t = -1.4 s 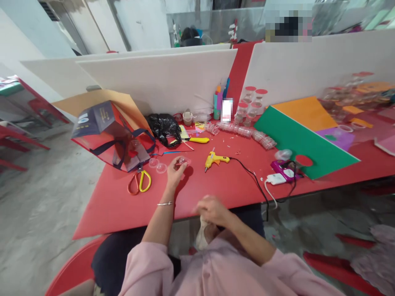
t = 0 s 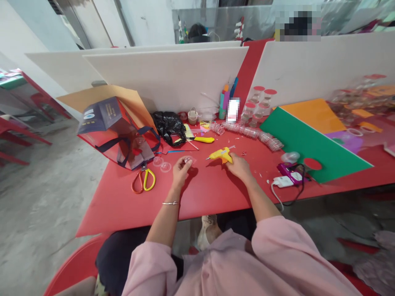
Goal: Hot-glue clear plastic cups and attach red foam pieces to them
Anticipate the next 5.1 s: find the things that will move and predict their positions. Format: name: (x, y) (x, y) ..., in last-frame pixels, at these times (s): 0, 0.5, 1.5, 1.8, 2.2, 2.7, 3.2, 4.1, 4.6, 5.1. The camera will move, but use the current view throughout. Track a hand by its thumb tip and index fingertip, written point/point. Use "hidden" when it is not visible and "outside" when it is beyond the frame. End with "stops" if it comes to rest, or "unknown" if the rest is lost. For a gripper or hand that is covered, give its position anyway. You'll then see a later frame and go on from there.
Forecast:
yellow hot glue gun: (222, 155) (225, 151) (209, 151) (211, 152) (234, 155) (227, 161) stops
small clear cup with red foam base: (188, 161) (186, 160) (194, 166) (193, 165) (185, 171) (187, 172) (184, 164) (147, 172) (171, 168) hidden
clear round plastic cup: (165, 167) (165, 167) (165, 167) (165, 167) (165, 167) (165, 167) (165, 167) (165, 167) (187, 160) (197, 168)
left hand: (191, 161)/(190, 159) (183, 159)/(185, 155) (189, 160)/(195, 164) (187, 159)/(192, 164) (180, 156)/(184, 161) (182, 158)/(184, 162) (187, 164)/(182, 160) (151, 169)/(145, 168) (172, 171)/(168, 162) (196, 175)/(191, 164)
right hand: (227, 162)/(227, 157) (222, 162)/(226, 159) (201, 165)/(206, 159) (206, 163)/(211, 160) (231, 163)/(234, 163) (237, 166)/(236, 159) (206, 183)/(201, 184) (173, 171)/(170, 160) (187, 157)/(186, 154) (200, 167)/(197, 165)

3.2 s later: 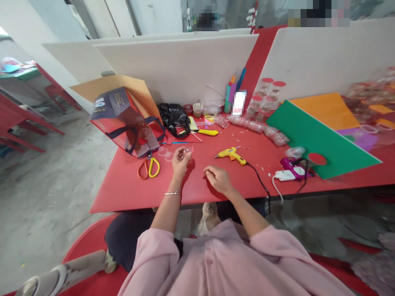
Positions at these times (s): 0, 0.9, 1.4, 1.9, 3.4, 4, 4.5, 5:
small clear cup with red foam base: (187, 153) (153, 159) (175, 158) hidden (177, 152) stops
clear round plastic cup: (169, 156) (169, 156) (190, 150) (200, 158) (201, 163) (206, 171) (200, 166) (204, 155)
left hand: (190, 153)/(185, 149) (156, 156)/(150, 155) (176, 160)/(172, 152) (199, 164)/(194, 153) (203, 169)/(200, 159) (203, 177)/(204, 167) (199, 170)/(200, 160) (201, 156)/(201, 149)
right hand: (208, 172)/(203, 172) (176, 160)/(174, 150) (191, 147)/(189, 145) (203, 157)/(200, 155) (205, 161)/(201, 163) (207, 164)/(206, 166) (237, 161)/(235, 154) (241, 161)/(241, 155)

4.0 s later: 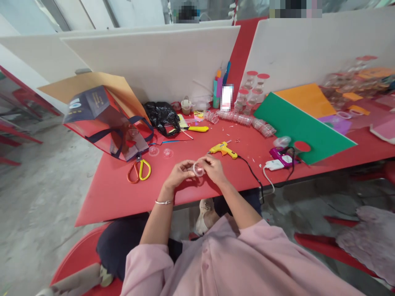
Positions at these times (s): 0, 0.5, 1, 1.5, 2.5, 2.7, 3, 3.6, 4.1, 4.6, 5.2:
yellow hot glue gun: (222, 149) (221, 149) (224, 150) (229, 145) (221, 149) (221, 149) (221, 149) (221, 149) (221, 151) (221, 152) (218, 154)
clear round plastic cup: (199, 169) (192, 164) (195, 152) (197, 152) stops
left hand: (196, 175)/(197, 164) (191, 168)/(192, 157) (192, 154)/(192, 147) (194, 154)/(192, 146) (195, 157)/(193, 148) stops
right hand: (198, 161)/(198, 164) (228, 155)/(226, 148) (233, 155)/(231, 149) (230, 150)/(230, 151) (225, 152)/(224, 157) (225, 152)/(224, 157) (225, 152)/(224, 158) (225, 152)/(224, 158) (225, 153)/(225, 159) (225, 153)/(223, 159) (223, 156)/(221, 160)

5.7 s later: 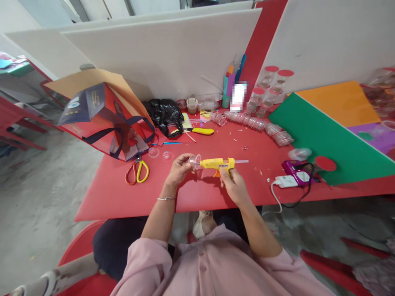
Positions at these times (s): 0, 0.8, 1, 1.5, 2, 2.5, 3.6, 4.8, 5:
yellow hot glue gun: (218, 164) (210, 179) (212, 189) (215, 225) (232, 266) (230, 239) (220, 222) (221, 229) (223, 222)
clear round plastic cup: (196, 162) (191, 158) (188, 163) (178, 185) (186, 213) (188, 196) (183, 188) stops
left hand: (192, 164)/(192, 156) (192, 164)/(185, 157) (191, 170)/(181, 163) (185, 196)/(166, 188) (195, 222)/(168, 220) (195, 205)/(175, 203) (188, 195)/(171, 195) (191, 197)/(173, 194) (192, 196)/(173, 193)
right hand: (222, 170)/(221, 175) (206, 186)/(209, 180) (207, 195)/(210, 187) (205, 230)/(208, 221) (222, 266)/(224, 262) (219, 242)/(221, 233) (211, 224)/(213, 217) (213, 227)/(216, 220) (214, 224)/(216, 217)

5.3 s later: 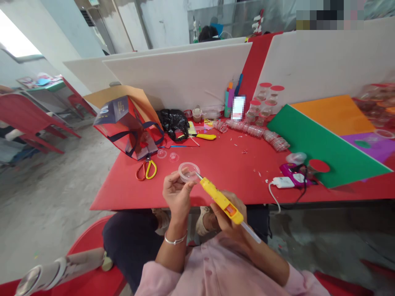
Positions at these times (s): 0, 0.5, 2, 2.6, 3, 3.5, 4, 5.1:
yellow hot glue gun: (222, 201) (233, 196) (224, 195) (226, 191) (226, 191) (226, 194) (230, 192) (230, 193)
clear round plastic cup: (189, 172) (185, 169) (191, 172) (192, 173) (196, 172) stops
left hand: (194, 181)/(180, 176) (188, 176)/(178, 172) (190, 180)/(187, 173) (189, 180)/(190, 172) (194, 180)/(192, 169) (201, 181)/(193, 170) stops
right hand: (214, 204)/(215, 197) (223, 197)/(226, 192) (216, 198)/(214, 196) (217, 197)/(217, 194) (218, 197)/(217, 193) (220, 197)/(219, 196) stops

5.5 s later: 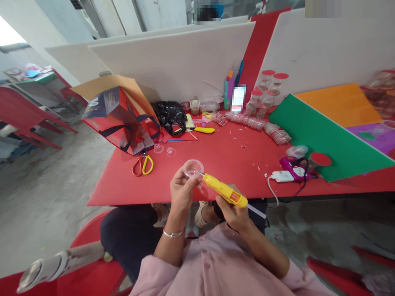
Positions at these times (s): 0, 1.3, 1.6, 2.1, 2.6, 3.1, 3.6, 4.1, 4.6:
left hand: (197, 176)/(192, 165) (199, 186)/(192, 172) (196, 181)/(186, 171) (196, 181)/(189, 172) (197, 180)/(189, 171) (197, 180)/(189, 171) (200, 183)/(193, 169) stops

